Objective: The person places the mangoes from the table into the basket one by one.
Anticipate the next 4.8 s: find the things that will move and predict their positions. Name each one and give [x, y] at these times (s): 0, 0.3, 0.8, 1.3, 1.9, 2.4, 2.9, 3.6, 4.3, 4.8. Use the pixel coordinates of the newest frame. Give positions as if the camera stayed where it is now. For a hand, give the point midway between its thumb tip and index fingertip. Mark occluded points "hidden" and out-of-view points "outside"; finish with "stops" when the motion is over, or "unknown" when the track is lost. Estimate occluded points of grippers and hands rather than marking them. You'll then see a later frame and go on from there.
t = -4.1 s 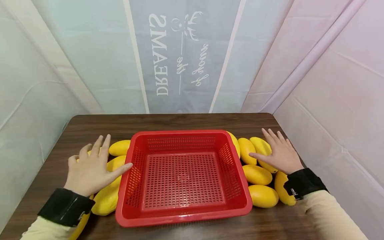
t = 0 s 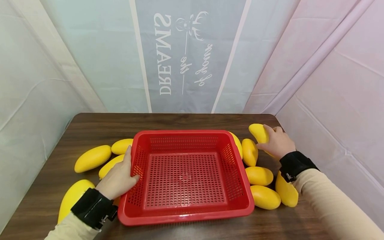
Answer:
long yellow mango: [263, 139] [259, 135] [248, 131] [237, 131] [224, 133] [212, 132] [199, 135] [184, 141] [177, 147] [177, 153]
right hand: [265, 135] [261, 131] [252, 129] [240, 130] [227, 133] [216, 132] [202, 135] [186, 143] [179, 149] [179, 156]

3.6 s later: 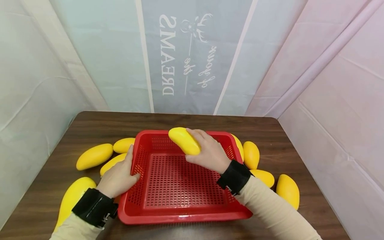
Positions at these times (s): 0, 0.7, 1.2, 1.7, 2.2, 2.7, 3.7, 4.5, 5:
long yellow mango: [186, 142] [179, 148] [178, 153] [176, 158] [171, 161] stops
right hand: [188, 144] [181, 150] [181, 156] [178, 160] [174, 163] [172, 163] [166, 162] [164, 164] [164, 159]

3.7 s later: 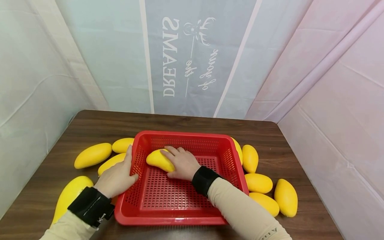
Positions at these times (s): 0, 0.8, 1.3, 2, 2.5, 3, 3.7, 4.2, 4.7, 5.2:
right hand: [165, 163] [163, 165] [163, 159] [182, 143] [209, 131] [239, 128] [250, 140] [252, 146] stops

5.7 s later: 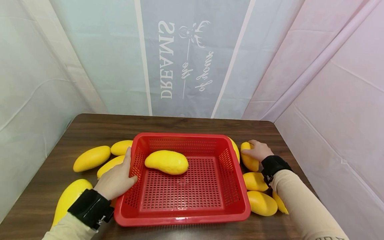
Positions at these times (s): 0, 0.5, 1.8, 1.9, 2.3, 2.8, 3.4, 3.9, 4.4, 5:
small orange-yellow mango: [250, 157] [254, 151] [238, 131] [236, 131] [230, 131] [216, 134] [200, 143] [188, 154] [182, 163] [176, 170]
right hand: [250, 147] [251, 142] [238, 124] [237, 124] [229, 124] [215, 128] [198, 138] [185, 152] [179, 164] [173, 171]

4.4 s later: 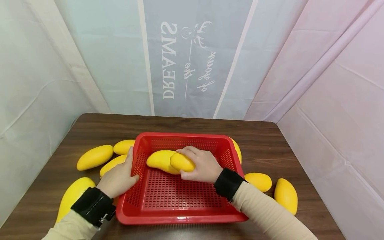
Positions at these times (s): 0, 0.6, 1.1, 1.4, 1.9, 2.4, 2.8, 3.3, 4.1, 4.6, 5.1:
small orange-yellow mango: [184, 163] [178, 169] [172, 177] [167, 181] [165, 184] [163, 183] [162, 183] stops
right hand: [180, 164] [175, 171] [168, 178] [163, 183] [160, 186] [157, 186] [154, 187] stops

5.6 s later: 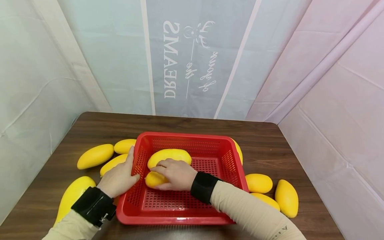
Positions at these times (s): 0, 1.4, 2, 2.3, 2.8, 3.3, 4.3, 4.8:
right hand: [154, 181] [189, 142] [205, 135] [212, 132] [226, 129] [234, 130] [235, 141] [235, 143]

